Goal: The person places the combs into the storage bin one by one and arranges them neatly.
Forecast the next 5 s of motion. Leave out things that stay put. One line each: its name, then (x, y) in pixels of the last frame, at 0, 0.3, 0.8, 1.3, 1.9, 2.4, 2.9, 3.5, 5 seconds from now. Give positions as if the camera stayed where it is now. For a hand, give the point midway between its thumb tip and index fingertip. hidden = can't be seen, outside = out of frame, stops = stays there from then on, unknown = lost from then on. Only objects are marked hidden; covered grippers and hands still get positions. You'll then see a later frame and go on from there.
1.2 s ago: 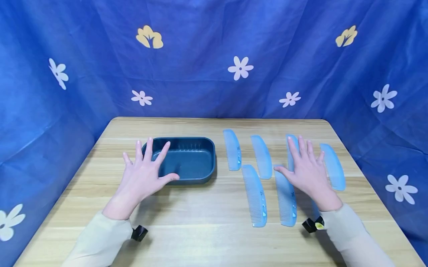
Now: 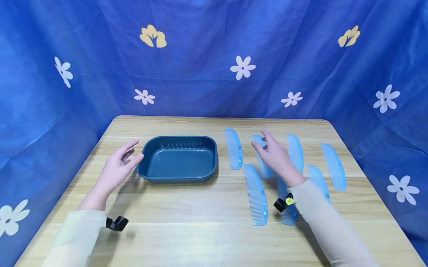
light blue plastic comb: (234, 148) (234, 148) (234, 148) (234, 148) (235, 149) (234, 149) (233, 148) (232, 142) (208, 129)
left hand: (128, 147) (127, 149) (131, 151) (130, 154) stops
right hand: (246, 136) (235, 138) (228, 141) (226, 143) (223, 147) (224, 145) (223, 142) (223, 137) (201, 125)

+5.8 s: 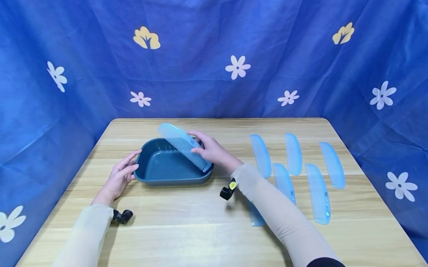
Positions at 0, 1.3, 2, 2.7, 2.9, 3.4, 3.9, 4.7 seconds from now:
light blue plastic comb: (185, 147) (177, 169) (178, 173) stops
right hand: (177, 141) (166, 166) (170, 163) (177, 150) (180, 148) (189, 145) (199, 145) (214, 152)

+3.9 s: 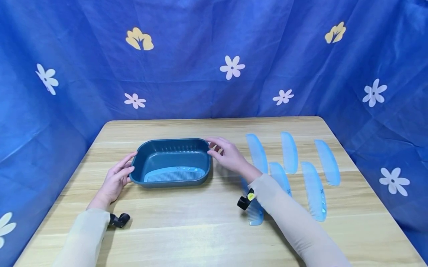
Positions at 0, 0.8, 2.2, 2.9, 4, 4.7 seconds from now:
right hand: (195, 146) (210, 152) (236, 171) (239, 180) (237, 179) (233, 180)

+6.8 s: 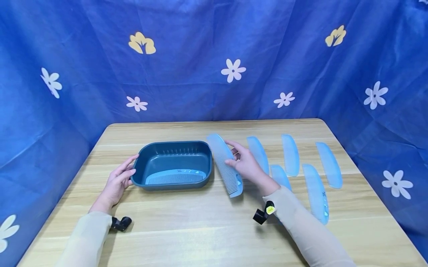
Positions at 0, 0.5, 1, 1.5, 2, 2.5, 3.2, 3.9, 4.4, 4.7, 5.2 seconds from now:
light blue plastic comb: (225, 165) (215, 153) (203, 143) (193, 136) (184, 137) (182, 145) (179, 155) (177, 163) stops
right hand: (213, 151) (204, 141) (192, 131) (181, 124) (170, 128) (166, 137) (162, 150) (161, 156) (162, 150) (166, 145) (173, 138)

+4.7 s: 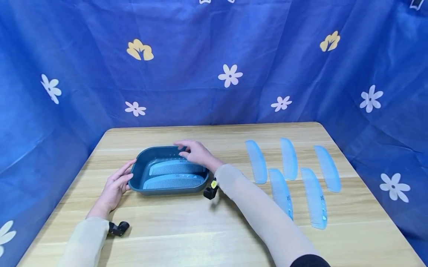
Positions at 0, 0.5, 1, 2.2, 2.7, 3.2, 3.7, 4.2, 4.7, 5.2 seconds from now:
right hand: (164, 149) (171, 142) (184, 134) (209, 131) (222, 130) (233, 132) (240, 138) (243, 146) (244, 151) (244, 151)

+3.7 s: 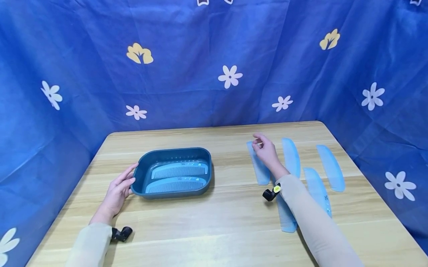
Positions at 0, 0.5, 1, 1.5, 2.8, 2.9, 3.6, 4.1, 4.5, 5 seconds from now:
light blue plastic comb: (259, 163) (259, 163) (258, 163) (258, 163) (254, 159) (254, 159) (246, 157) (238, 155) (230, 155) (218, 157)
right hand: (242, 139) (245, 147) (246, 152) (246, 151) (242, 146) (242, 145) (233, 143) (226, 141) (218, 141) (204, 142)

